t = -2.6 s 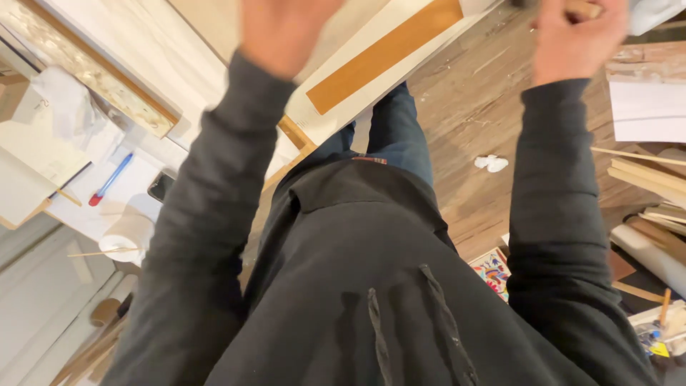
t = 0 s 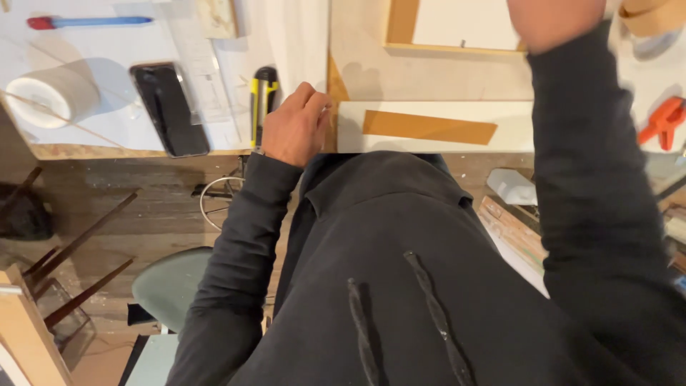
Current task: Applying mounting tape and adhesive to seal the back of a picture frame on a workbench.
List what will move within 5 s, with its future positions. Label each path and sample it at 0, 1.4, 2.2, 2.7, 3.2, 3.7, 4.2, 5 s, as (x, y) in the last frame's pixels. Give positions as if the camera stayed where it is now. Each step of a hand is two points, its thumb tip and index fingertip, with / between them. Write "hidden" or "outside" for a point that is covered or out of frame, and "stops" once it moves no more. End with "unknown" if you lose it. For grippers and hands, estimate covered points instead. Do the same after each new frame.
brown paper tape strip: (429, 128) (385, 109) (404, 48) (428, 34) (431, 35) (434, 36) (439, 33) (433, 35)
left hand: (322, 111)/(322, 106) (346, 142)/(346, 132) (319, 88)/(311, 85) (348, 56)/(338, 60) (342, 33)/(334, 43) (347, 23)/(336, 37) stops
right hand: (496, 11)/(498, 14) (464, 122)/(465, 118) (516, 45)/(517, 43) (527, 39)/(527, 41) (527, 41)/(525, 42) (535, 36)/(530, 39) (538, 38)/(532, 41) (523, 40)/(524, 41)

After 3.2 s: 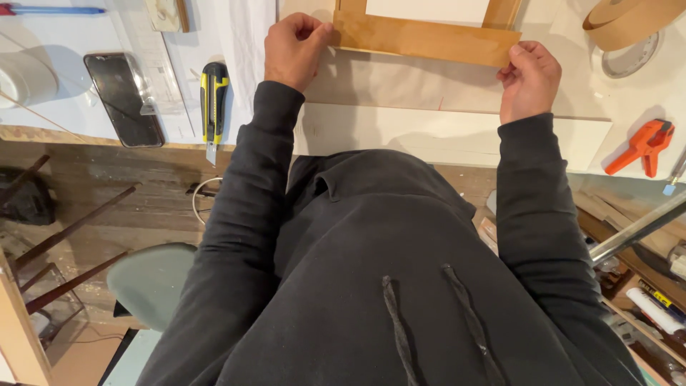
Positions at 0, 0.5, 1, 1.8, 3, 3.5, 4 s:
left hand: (328, 26)/(322, 37) (335, 18)/(324, 31) (336, 20)/(322, 33) (336, 23)/(324, 35) (382, 101)/(383, 49) (346, 105)/(322, 52) (430, 139)/(442, 85)

